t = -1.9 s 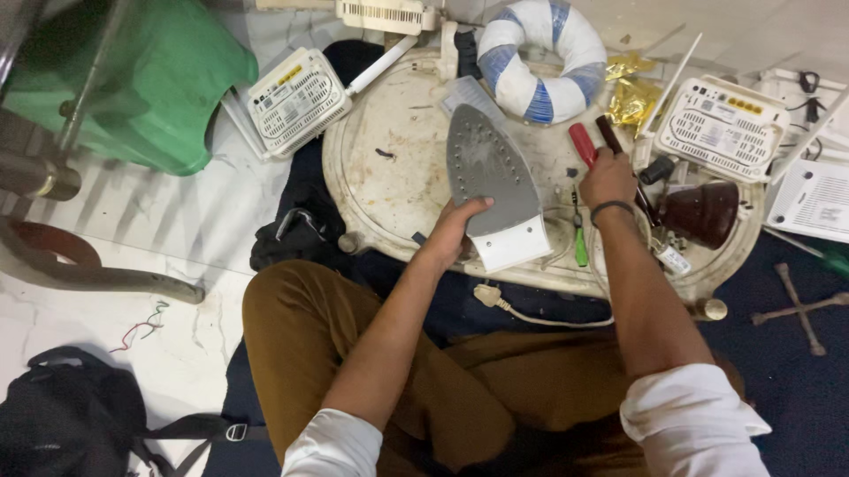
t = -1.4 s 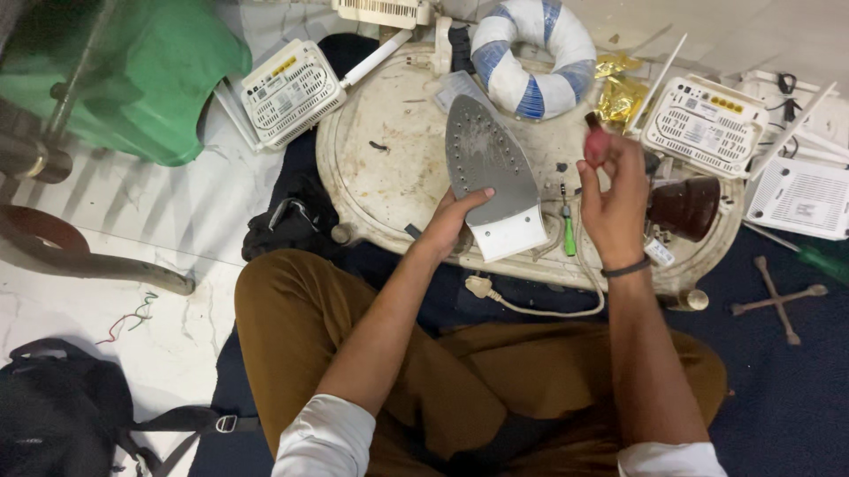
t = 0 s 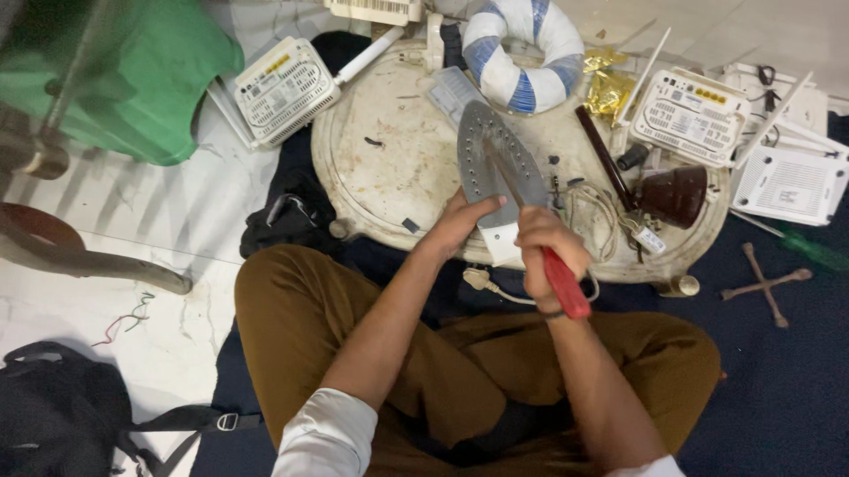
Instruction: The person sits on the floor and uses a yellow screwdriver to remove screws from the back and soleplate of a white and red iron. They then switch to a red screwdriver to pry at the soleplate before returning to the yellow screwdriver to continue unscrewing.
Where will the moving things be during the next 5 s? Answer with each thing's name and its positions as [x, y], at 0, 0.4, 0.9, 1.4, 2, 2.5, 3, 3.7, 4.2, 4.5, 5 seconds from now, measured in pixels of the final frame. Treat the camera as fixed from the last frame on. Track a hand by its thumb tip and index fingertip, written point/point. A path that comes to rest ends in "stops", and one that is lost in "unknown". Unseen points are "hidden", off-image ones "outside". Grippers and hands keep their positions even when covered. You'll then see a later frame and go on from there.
long red-handled screwdriver: [537, 236] [512, 256] [508, 239] [502, 234] [506, 251] [517, 241] [516, 252] [507, 238] [509, 248] [499, 241] [512, 258]
right hand: [525, 243]/[523, 251] [503, 269]/[501, 276] [496, 240]/[494, 248] [488, 234]/[487, 241] [493, 256]/[491, 263] [506, 248]/[504, 255] [505, 255]/[500, 261] [498, 243]/[494, 249] [501, 252]/[496, 257] [490, 252]/[489, 257] [504, 263]/[501, 274]

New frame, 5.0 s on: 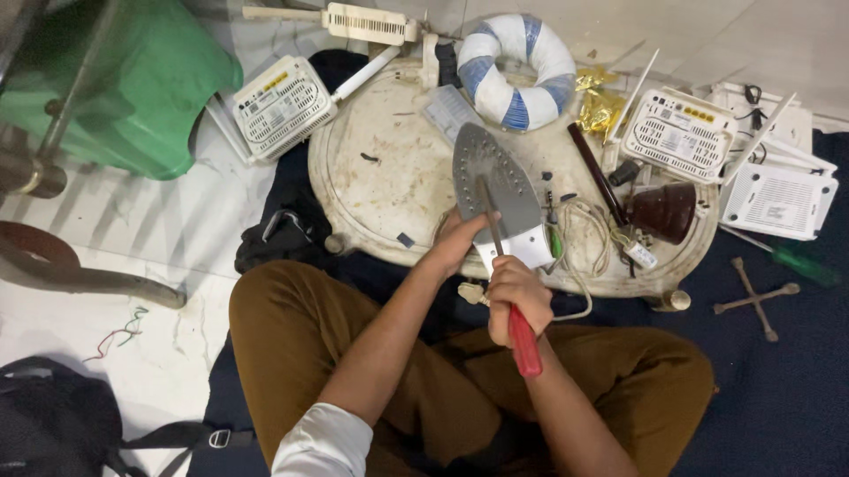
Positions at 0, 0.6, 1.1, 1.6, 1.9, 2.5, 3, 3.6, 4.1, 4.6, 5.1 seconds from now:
white iron with grey soleplate: [499, 196] [495, 196] [494, 195] [496, 194] [499, 201] [490, 199] [482, 196] [486, 196] [485, 190] [468, 171] [469, 170]
long red-handled screwdriver: [507, 274] [512, 249] [545, 241] [577, 212] [597, 193] [632, 179] [574, 164] [582, 152] stops
small yellow screwdriver: hidden hidden hidden hidden hidden [535, 217] [535, 217] [543, 209] [549, 202] [552, 237] [540, 237]
left hand: [491, 216]/[491, 202] [488, 209]/[496, 212] [493, 208]/[497, 200] [487, 207]/[492, 201] [491, 213]/[492, 201] [480, 211]/[490, 207] [468, 205]/[484, 206] [470, 199]/[488, 200] [462, 195]/[482, 196] [466, 203]/[456, 173] [470, 201]/[421, 163]
right hand: [499, 278]/[496, 289] [503, 244]/[498, 249] [544, 222]/[543, 223] [580, 184]/[577, 183] [612, 162]/[608, 160] [673, 166]/[661, 179] [607, 158]/[599, 163] [536, 205]/[541, 193] [550, 209]/[551, 202] [548, 238]/[553, 227] [539, 236]/[540, 231]

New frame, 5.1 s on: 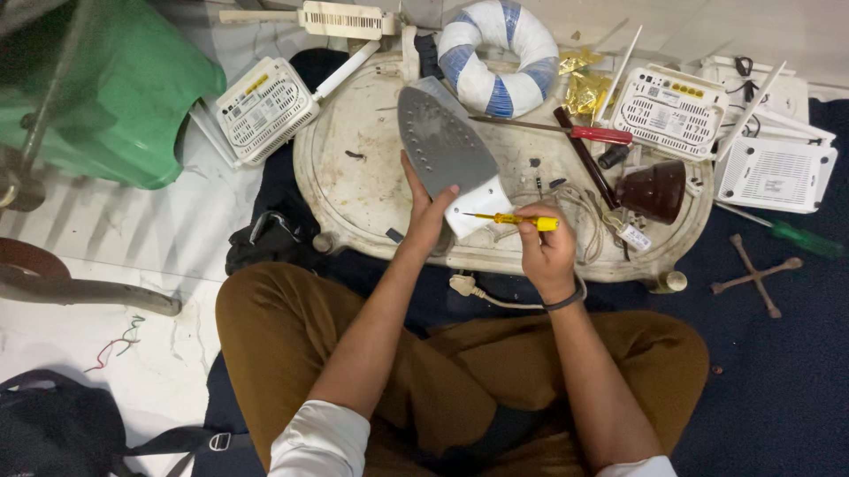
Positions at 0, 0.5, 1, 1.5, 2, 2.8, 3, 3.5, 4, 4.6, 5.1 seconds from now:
white iron with grey soleplate: [451, 159] [471, 161] stops
small yellow screwdriver: [513, 219] [512, 223] [506, 228] [500, 215] [502, 214] [492, 215] [497, 212] [494, 211] [493, 215] stops
left hand: [453, 190]/[404, 155] [470, 202]/[421, 149] [474, 205]/[424, 150] stops
right hand: [520, 220]/[522, 215] [516, 224]/[519, 218] [509, 228]/[511, 224] [495, 220]/[492, 211] [492, 224]/[495, 208] [473, 223]/[492, 213] [477, 220]/[495, 205] [485, 222]/[489, 207] [486, 225]/[487, 203] [479, 228]/[487, 207] [478, 228]/[493, 215]

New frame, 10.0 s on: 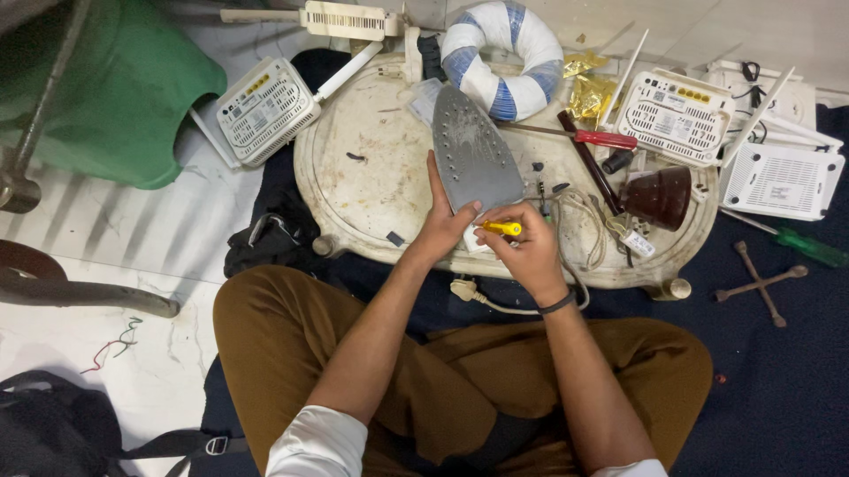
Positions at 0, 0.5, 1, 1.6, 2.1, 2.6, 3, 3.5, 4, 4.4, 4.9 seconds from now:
small yellow screwdriver: [499, 228] [500, 227] [506, 220] [551, 197] [546, 199] stops
right hand: [482, 234]/[495, 219] [481, 234]/[493, 221] [491, 228]/[500, 212] [538, 203]/[537, 191] [531, 205]/[531, 195] [524, 207]/[528, 198] [519, 208]/[529, 201] [538, 211]/[537, 188] [531, 212]/[531, 198] [528, 201]/[541, 199] [537, 210]/[540, 186]

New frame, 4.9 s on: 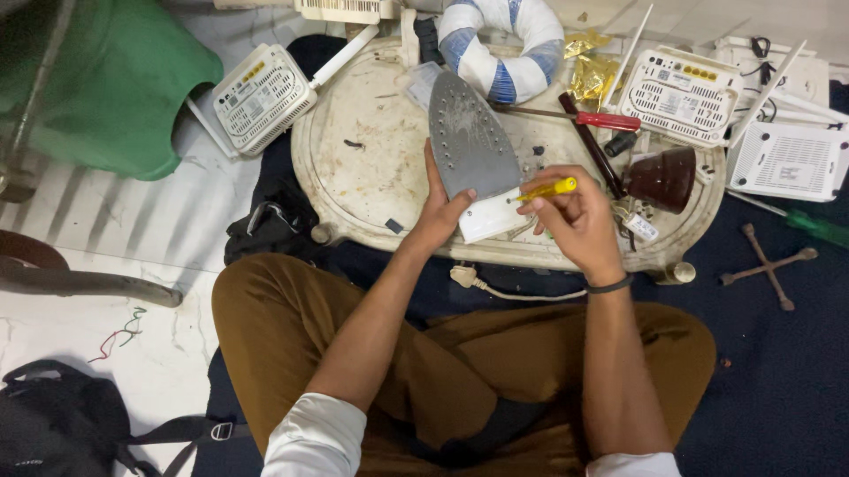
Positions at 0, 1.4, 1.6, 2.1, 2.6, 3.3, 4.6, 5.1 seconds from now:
right hand: [537, 200]/[540, 175] [555, 193]/[549, 170] [567, 186]/[549, 167] [546, 197]/[542, 179] [557, 187]/[558, 177] [535, 197]/[528, 182] [541, 186]/[551, 164] [545, 196]/[545, 162]

